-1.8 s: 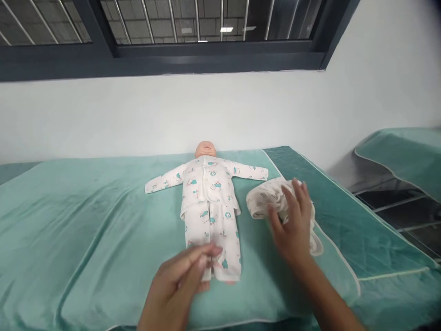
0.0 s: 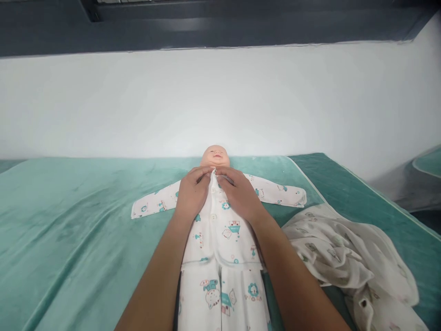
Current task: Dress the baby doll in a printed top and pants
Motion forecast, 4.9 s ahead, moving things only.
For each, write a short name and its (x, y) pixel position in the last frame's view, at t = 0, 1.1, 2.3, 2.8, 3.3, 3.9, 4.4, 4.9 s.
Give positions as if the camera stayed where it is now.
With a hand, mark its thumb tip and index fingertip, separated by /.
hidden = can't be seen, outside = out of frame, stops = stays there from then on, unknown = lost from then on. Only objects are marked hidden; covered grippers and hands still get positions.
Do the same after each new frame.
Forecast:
left hand: (209, 174)/(218, 171) (207, 176)/(215, 173) (213, 190)/(217, 190) (216, 191)/(217, 191) (215, 193)/(218, 193) (213, 191)/(215, 191) (216, 192)/(215, 190) (219, 209)/(217, 216)
right hand: (222, 178)/(213, 177) (224, 178)/(217, 170) (224, 178)/(214, 177) (221, 179)/(210, 177) (220, 180)/(209, 183) (222, 194)/(210, 186) (219, 192)/(211, 184) (223, 182)/(220, 177)

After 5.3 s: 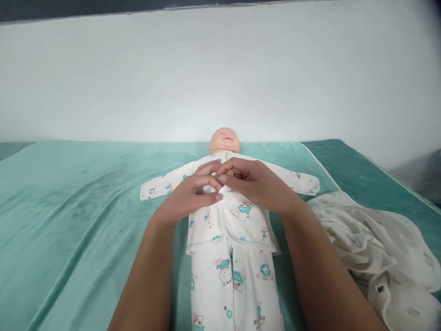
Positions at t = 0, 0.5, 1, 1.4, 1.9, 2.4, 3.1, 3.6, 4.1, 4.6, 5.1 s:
baby doll: (226, 191) (226, 191) (226, 191) (226, 191) (226, 191) (226, 191) (221, 190) (229, 189) (248, 185) (233, 188) (235, 185)
white baby top with teal print: (229, 202) (229, 204) (229, 204) (229, 198) (229, 193) (229, 192) (190, 201) (190, 204) (202, 207) (192, 210) (190, 205)
left hand: (224, 196)/(223, 199) (225, 194)/(229, 200) (225, 197)/(221, 206) (211, 177)/(202, 186) (190, 171)/(192, 163) (193, 168)/(196, 162) (180, 171)/(184, 176) (175, 171)/(179, 177) (168, 180)/(172, 184) (176, 181)/(179, 179) (172, 181)/(177, 174)
right hand: (225, 179)/(221, 184) (226, 179)/(223, 178) (228, 178)/(225, 179) (237, 162)/(236, 166) (244, 162)/(239, 155) (258, 171)/(244, 158) (199, 167)/(195, 164) (191, 179)/(184, 174) (211, 162)/(210, 164) (200, 165)/(195, 163) (279, 171)/(270, 160)

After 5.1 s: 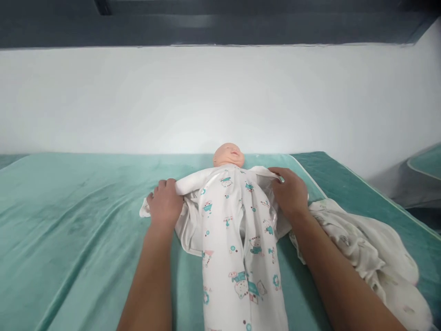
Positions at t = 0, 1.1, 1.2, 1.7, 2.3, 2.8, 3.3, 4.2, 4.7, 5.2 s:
baby doll: (233, 195) (225, 192) (219, 192) (216, 191) (208, 192) (205, 192) (205, 192) (218, 199) (223, 202) (223, 202)
white baby top with teal print: (192, 216) (268, 207) (267, 207) (265, 206) (263, 207) (263, 206) (262, 208) (266, 211) (274, 205) (274, 205)
white baby pants with teal print: (240, 253) (240, 253) (240, 253) (240, 253) (240, 253) (240, 253) (240, 253) (240, 253) (234, 278) (239, 298)
left hand: (174, 193)/(178, 186) (255, 186)/(257, 182) (251, 186)/(254, 182) (249, 180)/(252, 178) (240, 172)/(244, 169) (235, 172)/(239, 170) (234, 173)/(239, 169) (237, 169)/(239, 167) (205, 187)/(202, 179) (213, 192)/(207, 195)
right hand: (273, 182)/(264, 172) (272, 180)/(265, 173) (274, 180)/(266, 173) (276, 179)/(269, 172) (280, 178)/(280, 172) (288, 177)/(290, 172) (280, 176)/(279, 173) (280, 185)/(271, 169) (244, 186)/(236, 179) (213, 187)/(222, 186)

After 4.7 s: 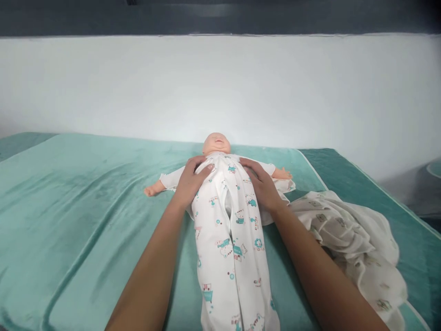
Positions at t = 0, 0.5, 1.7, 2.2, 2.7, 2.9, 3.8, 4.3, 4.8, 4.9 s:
white baby pants with teal print: (230, 237) (233, 252) (237, 274) (241, 268) (238, 270) (235, 276) (236, 317) outside outside outside
left hand: (212, 166)/(209, 160) (218, 171)/(213, 172) (211, 225)/(203, 221) (221, 207)/(208, 189) (212, 206)/(204, 209) (208, 210)/(201, 215) (199, 257)/(203, 243) (217, 324)/(205, 288) (220, 305)/(207, 281) (221, 329)/(207, 304)
right hand: (246, 168)/(240, 163) (218, 166)/(227, 167) (246, 197)/(253, 199) (253, 191)/(266, 205) (247, 228)/(255, 215) (243, 231)/(255, 225) (256, 322)/(259, 301) outside/(251, 288) (250, 322)/(267, 306) outside

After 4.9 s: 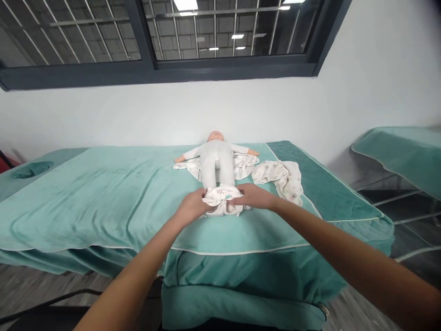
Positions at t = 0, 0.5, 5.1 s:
white baby top with teal print: (243, 165) (243, 165) (219, 174)
white baby pants with teal print: (223, 200) (220, 213) hidden
left hand: (215, 205)/(208, 201) (195, 206)/(197, 193) (199, 181)/(195, 179)
right hand: (229, 203)/(239, 200) (232, 187)/(261, 182) (216, 161)/(219, 158)

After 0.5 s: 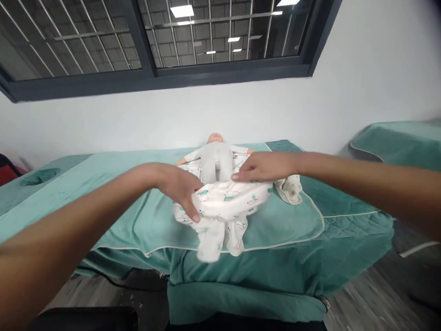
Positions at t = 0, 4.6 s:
white baby top with teal print: (239, 162) (219, 173)
left hand: (197, 203)/(199, 191) (200, 181)/(196, 180)
right hand: (231, 185)/(258, 180) (216, 161)/(219, 158)

